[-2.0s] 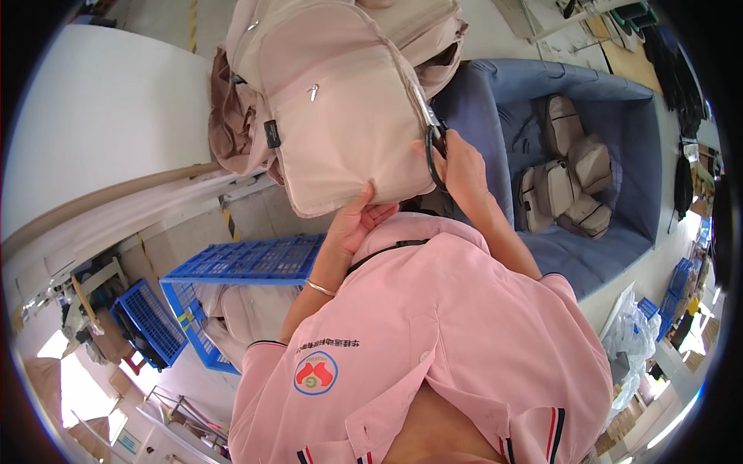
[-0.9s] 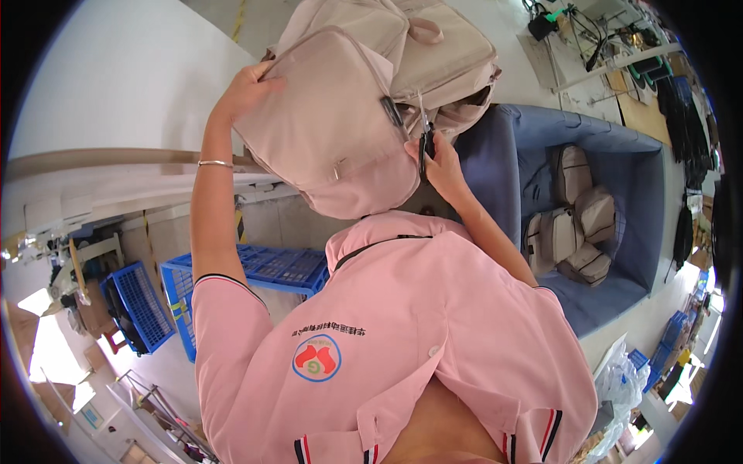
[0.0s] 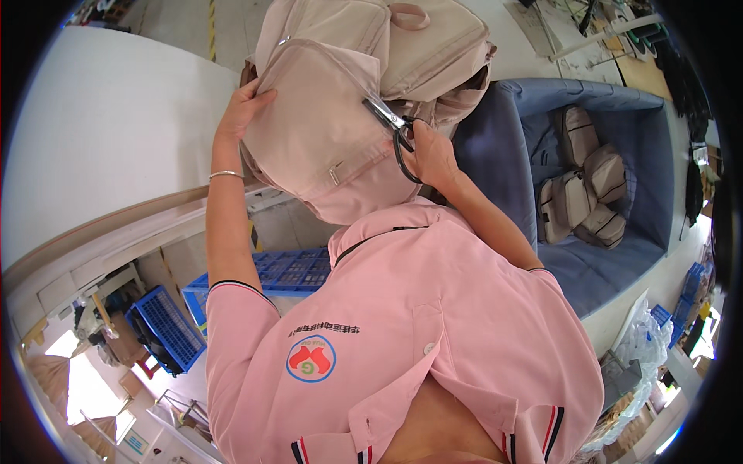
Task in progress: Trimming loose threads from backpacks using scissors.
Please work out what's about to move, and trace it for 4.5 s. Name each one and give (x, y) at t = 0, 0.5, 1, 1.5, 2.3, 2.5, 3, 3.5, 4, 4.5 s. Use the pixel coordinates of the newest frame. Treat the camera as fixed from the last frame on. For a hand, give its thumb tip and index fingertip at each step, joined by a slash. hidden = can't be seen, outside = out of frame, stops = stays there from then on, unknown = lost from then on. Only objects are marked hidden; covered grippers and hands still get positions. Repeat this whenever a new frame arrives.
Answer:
black-handled scissors: (397, 128) (408, 120) (427, 129) (425, 144) (385, 172) (327, 185) (358, 127) (403, 111) (409, 128) (361, 145)
beige backpack: (325, 132) (327, 131) (328, 129) (277, 286) (275, 325) (284, 322) (267, 275) (280, 233) (287, 249) (290, 298)
left hand: (274, 92)/(277, 82) (267, 119)/(245, 117) (297, 179)/(297, 175) (291, 327)/(285, 325) (295, 363)/(291, 368) (287, 371)/(275, 377) (223, 313)/(204, 276) (219, 306)/(210, 263) (230, 319)/(219, 278) (264, 347)/(247, 324)
right hand: (389, 145)/(417, 137) (396, 132)/(420, 139) (418, 130)/(417, 129) (410, 134)/(415, 144) (369, 179)/(371, 171) (319, 209)/(312, 196) (332, 196)/(314, 164) (421, 157)/(421, 96) (437, 153)/(438, 106) (375, 177)/(376, 136)

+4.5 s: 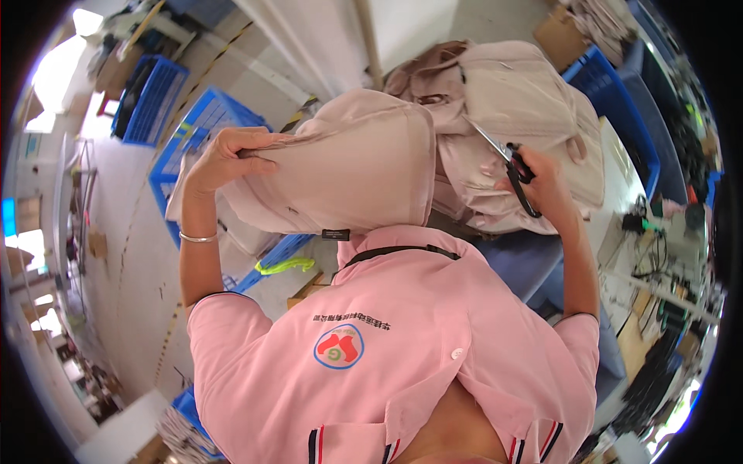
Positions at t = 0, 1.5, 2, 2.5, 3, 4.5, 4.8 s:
black-handled scissors: (512, 162) (499, 275) (547, 252) (527, 238) (526, 217) (524, 217) (519, 218)
beige backpack: (342, 172) (295, 122) stops
beige backpack: (511, 93) (515, 95) (493, 161) (485, 162) (484, 156) (481, 166) (480, 165)
left hand: (268, 174)/(286, 142) (476, 122)/(497, 107) (425, 204)/(456, 198) (531, 160)/(541, 164) (534, 171)/(536, 170) (538, 160)/(537, 158) (539, 160)/(537, 159)
right hand: (495, 185)/(522, 170) (485, 275)/(493, 292) (545, 236)/(537, 243) (511, 230)/(520, 243) (519, 222)/(531, 224) (507, 218)/(526, 235) (501, 217)/(519, 234)

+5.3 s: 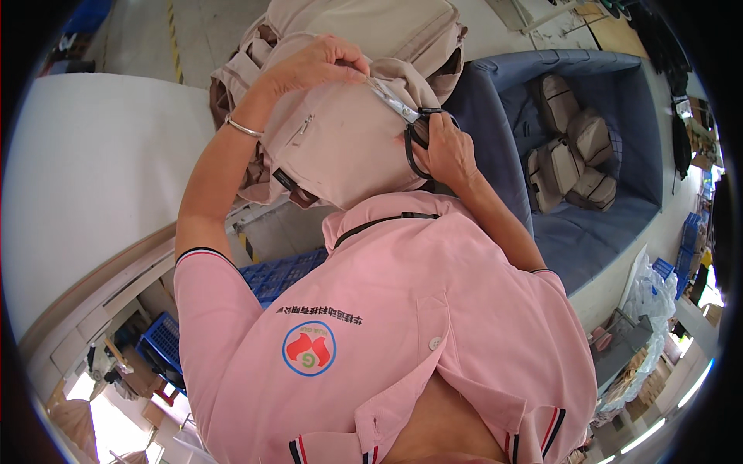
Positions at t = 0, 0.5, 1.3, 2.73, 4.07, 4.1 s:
black-handled scissors: (413, 119) (415, 118) (423, 106) (425, 83) (432, 84) (434, 82)
beige backpack: (345, 137) (345, 133) (339, 126) (325, 178) (354, 148) (357, 134)
left hand: (361, 79)/(358, 79) (362, 77)/(371, 69) (271, 168)/(272, 166) (208, 188)/(209, 182) (302, 198)/(303, 195) (323, 197)/(327, 193)
right hand: (404, 140)/(432, 127) (413, 137)/(435, 123) (411, 121)/(437, 120) (432, 121)/(447, 60) (416, 114)/(422, 104) (419, 114)/(424, 103)

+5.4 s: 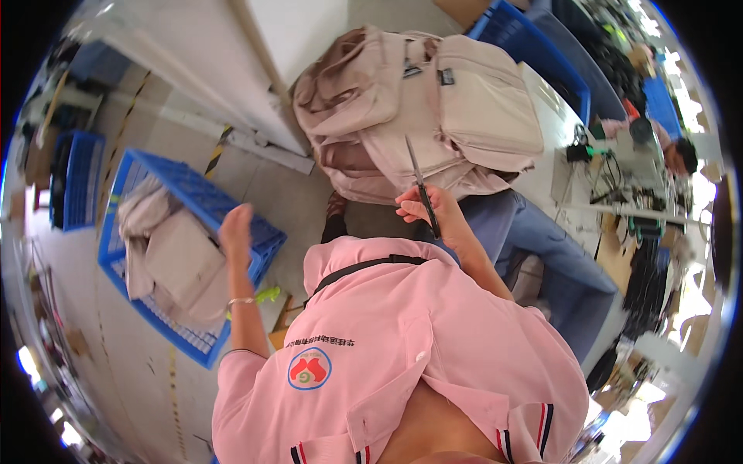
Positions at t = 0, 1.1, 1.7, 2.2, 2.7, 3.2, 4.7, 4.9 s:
black-handled scissors: (423, 191) (498, 207) (477, 191) (472, 171) (471, 173) (468, 170) (461, 167) (467, 181)
beige backpack: (485, 102) (434, 142) (413, 138) (401, 141) (400, 141) (400, 141) (399, 137) (390, 118)
left hand: (245, 217)/(242, 212) (348, 200)/(372, 174) (349, 162)/(345, 161) (352, 165)/(349, 161) (352, 167)/(349, 162) (351, 168)/(348, 165) (319, 152)/(320, 147) (310, 108)/(311, 95)
right hand: (403, 204)/(402, 200) (489, 194)/(484, 196) (460, 199)/(474, 207) (454, 176)/(480, 191) (456, 181)/(481, 190) (452, 175)/(473, 194) (450, 161)/(456, 179) (466, 172)/(456, 182)

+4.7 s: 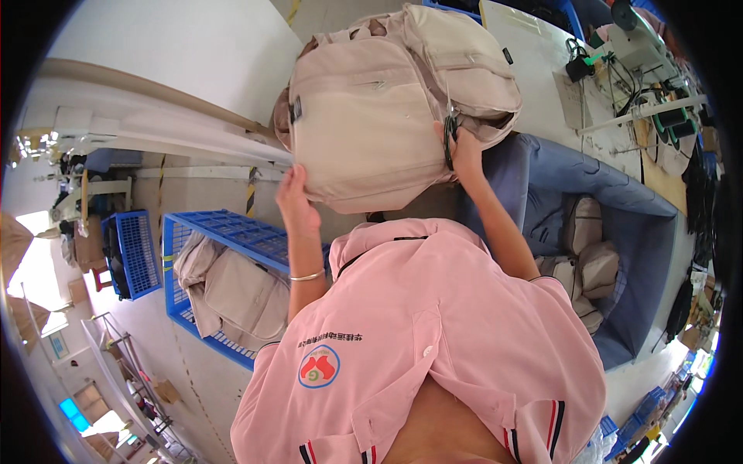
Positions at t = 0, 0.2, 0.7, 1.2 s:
black-handled scissors: (449, 130) (459, 142) (476, 128) (433, 108)
beige backpack: (366, 125) (324, 118) (364, 114) (355, 103)
left hand: (300, 167)/(304, 161) (245, 144)/(245, 133) (309, 43)/(313, 41) (330, 30)/(335, 31)
right hand: (433, 128)/(452, 144) (453, 134)/(452, 146) (458, 138)/(470, 134) (428, 134)/(457, 115)

